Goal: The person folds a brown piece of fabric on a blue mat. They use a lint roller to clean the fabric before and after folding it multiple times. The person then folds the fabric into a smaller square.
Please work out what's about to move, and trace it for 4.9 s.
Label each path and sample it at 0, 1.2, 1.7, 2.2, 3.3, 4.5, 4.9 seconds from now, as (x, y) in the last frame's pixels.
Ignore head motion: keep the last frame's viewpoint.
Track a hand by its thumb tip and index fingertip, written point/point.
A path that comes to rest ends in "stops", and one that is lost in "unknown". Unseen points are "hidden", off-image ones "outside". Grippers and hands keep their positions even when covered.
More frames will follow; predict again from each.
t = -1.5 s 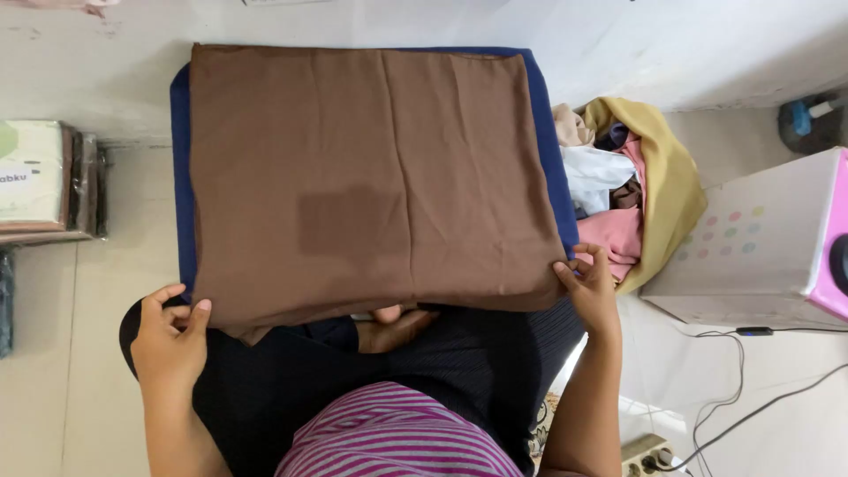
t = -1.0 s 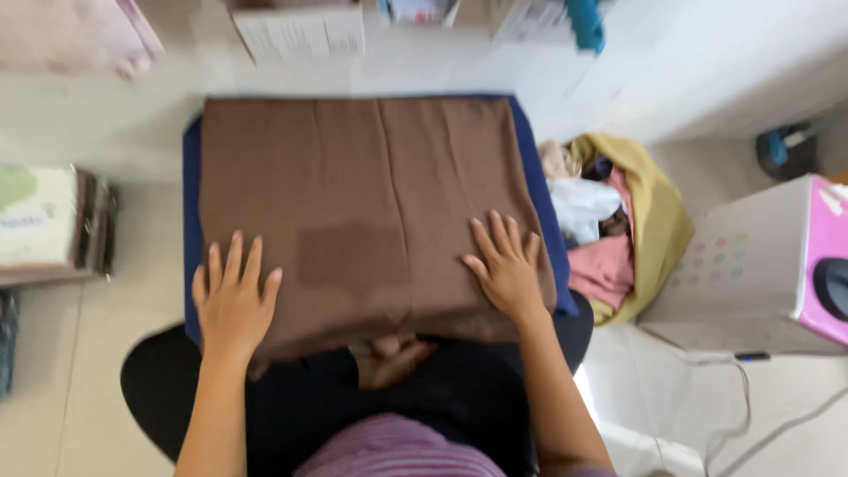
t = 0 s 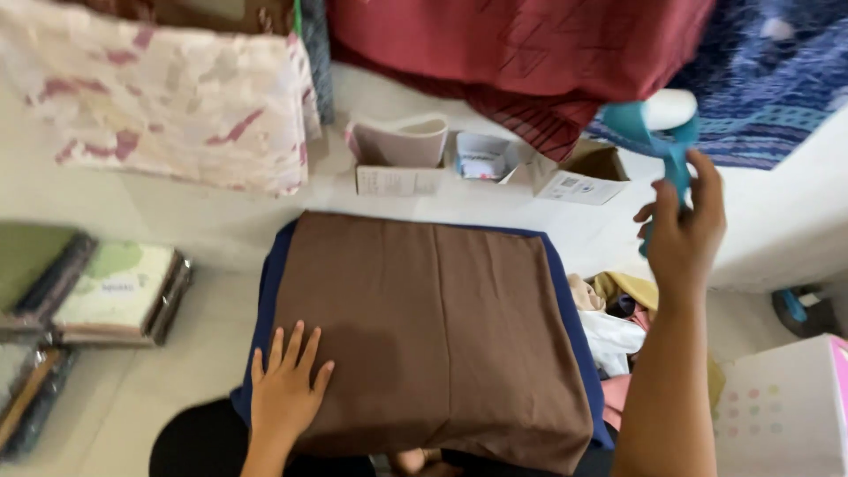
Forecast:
teal lint roller: (662, 146) (581, 322) (395, 275) (565, 273) (566, 257) (531, 240) (571, 348)
left hand: (330, 364)/(316, 329) (309, 369)/(299, 331) (329, 267)/(321, 247) (333, 267)/(325, 246) (328, 270)/(316, 247) stops
right hand: (672, 185)/(684, 156) (604, 313)/(617, 333) (406, 259)/(422, 274) (579, 260)/(593, 280) (585, 243)/(599, 259) (538, 242)/(537, 236) (580, 365)/(582, 347)

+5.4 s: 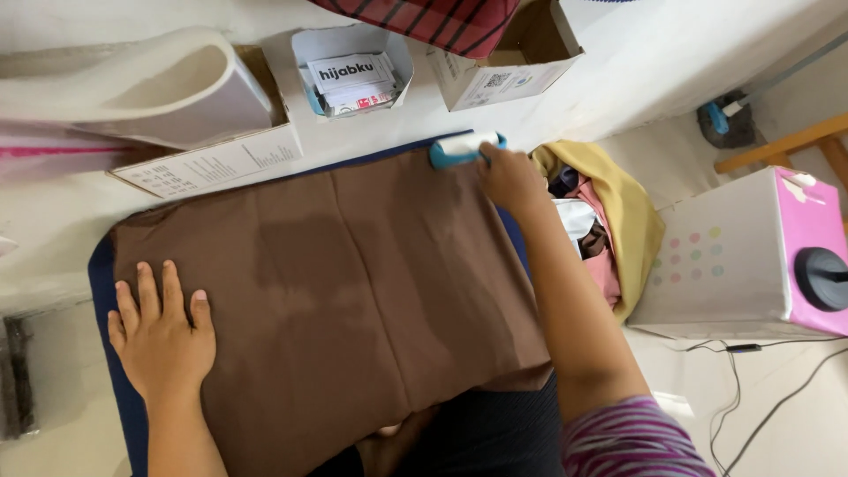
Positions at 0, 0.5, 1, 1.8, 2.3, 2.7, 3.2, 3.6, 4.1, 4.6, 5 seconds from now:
brown fabric: (331, 307) (331, 307) (331, 307) (331, 307) (331, 307) (354, 310) (339, 313) (334, 350) (380, 425) (381, 424) (385, 435)
teal lint roller: (474, 154) (519, 245) (553, 308) (535, 71) (554, 63) stops
left hand: (195, 296)/(166, 264) (198, 293)/(168, 263) (198, 294)/(168, 265) (203, 295)/(171, 262) (130, 243)/(102, 237) (137, 230)/(111, 234) (111, 227)/(103, 230) (63, 257)/(56, 256) outside outside (176, 408)/(167, 382)
right hand: (483, 160)/(488, 165) (533, 260)/(527, 240) (578, 329)/(568, 302) (546, 29)/(534, 42) (473, 145)/(487, 135) (457, 145)/(473, 138) (463, 147)/(477, 136) (509, 157)/(526, 124) (589, 330)/(582, 334) (592, 360)/(569, 358) (530, 261)/(525, 250)

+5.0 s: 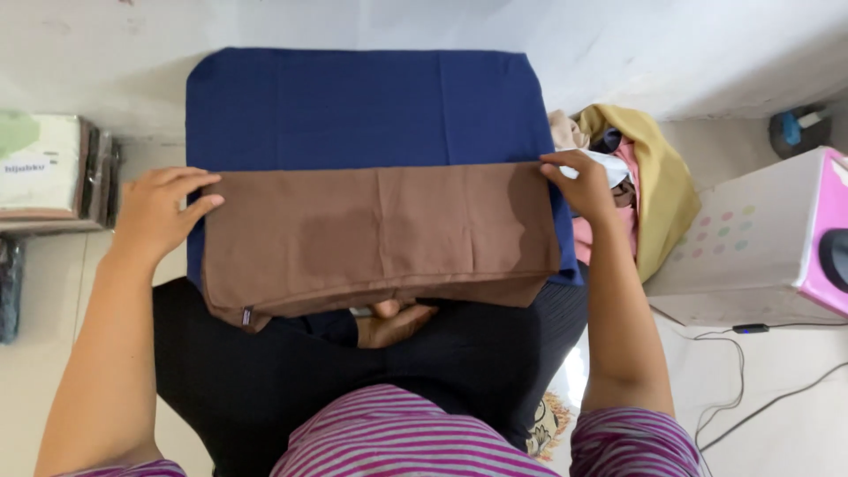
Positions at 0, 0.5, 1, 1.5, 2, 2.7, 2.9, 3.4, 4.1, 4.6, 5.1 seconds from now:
brown fabric: (379, 238) (380, 229) (383, 218) (395, 224) (420, 260) (398, 210) (387, 171) (382, 164) (376, 157) stops
left hand: (220, 198)/(217, 180) (220, 177)/(219, 177) (199, 144)/(204, 148) (72, 198)/(65, 201) (61, 172)/(90, 176) (115, 42)/(106, 43) (188, 43)/(179, 49) (223, 72)/(213, 72) (215, 208)/(197, 225) (217, 231)/(190, 240) (211, 234)/(202, 244)
right hand: (543, 166)/(542, 157) (535, 164)/(537, 161) (566, 137)/(563, 142) (715, 170)/(710, 168) (719, 150)/(714, 146) (644, 59)/(641, 57) (568, 50)/(569, 56) (523, 70)/(527, 76) (537, 182)/(554, 202) (540, 204)/(561, 211) (537, 208)/(559, 215)

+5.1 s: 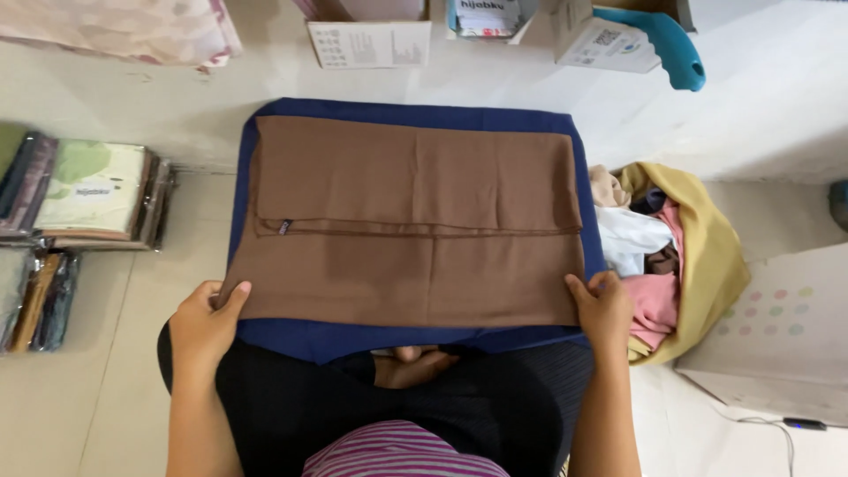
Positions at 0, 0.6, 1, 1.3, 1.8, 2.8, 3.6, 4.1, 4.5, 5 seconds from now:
teal lint roller: (662, 36) (662, 36) (662, 36) (662, 36) (662, 36) (662, 36) (662, 36) (634, 22) (728, 50) (365, 183)
left hand: (245, 286)/(235, 292) (301, 247)/(306, 221) (292, 217)/(292, 210) (291, 193)/(281, 187) (259, 119)/(257, 117) (315, 174)/(313, 151) (331, 163)/(318, 130) (330, 159)/(310, 124) (329, 162)/(312, 126) (316, 154)/(311, 132)
right hand: (569, 280)/(592, 289) (553, 248)/(546, 219) (558, 220)/(554, 213) (563, 206)/(558, 199) (597, 147)/(590, 147) (524, 191)/(516, 165) (548, 174)/(559, 150) (613, 21)/(678, 10) (742, 90)/(772, 70) (360, 157)/(391, 174)

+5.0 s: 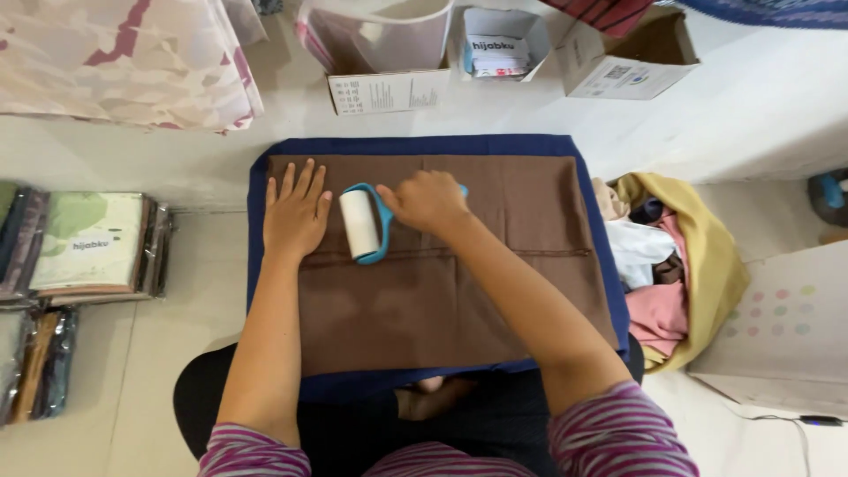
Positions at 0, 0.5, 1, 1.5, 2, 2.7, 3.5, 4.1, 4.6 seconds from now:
teal lint roller: (382, 219) (537, 204) (540, 173) (492, 173) (548, 173) (569, 217) (587, 213) (592, 229) (736, 139)
right hand: (377, 194)/(406, 207) (561, 187)/(575, 194) (570, 171)/(586, 179) (507, 154)/(525, 163) (574, 160)/(588, 177) (592, 200)/(607, 207) (590, 230)/(597, 224) (606, 245)/(605, 234) (759, 157)/(749, 127)

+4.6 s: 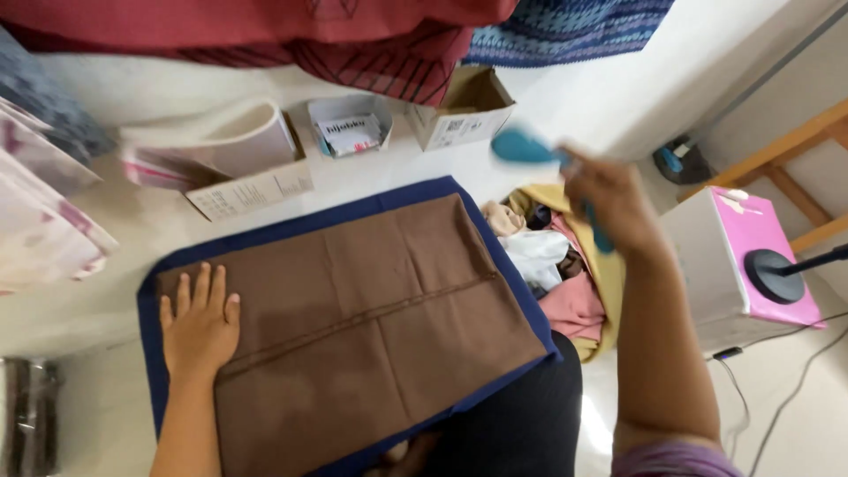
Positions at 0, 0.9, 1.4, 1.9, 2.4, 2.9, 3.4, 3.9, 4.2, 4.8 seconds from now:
brown fabric: (355, 329) (355, 329) (355, 329) (349, 321) (336, 283) (331, 283) (331, 280) (329, 276) (327, 275) (362, 357)
teal lint roller: (550, 162) (493, 126) stops
left hand: (233, 296)/(218, 267) (163, 335)/(158, 315) outside outside (111, 313)/(117, 320) (155, 287)/(144, 304) (121, 306)/(110, 323) (184, 358)/(166, 381) (170, 353)/(139, 358) outside
right hand: (568, 172)/(556, 150) (544, 238)/(523, 210) (518, 373)/(498, 343) (534, 346)/(519, 337) (492, 199)/(494, 206) (459, 203)/(468, 208) (478, 199)/(478, 208) (472, 260)/(487, 265) (474, 245)/(492, 234) (521, 323)/(530, 310)

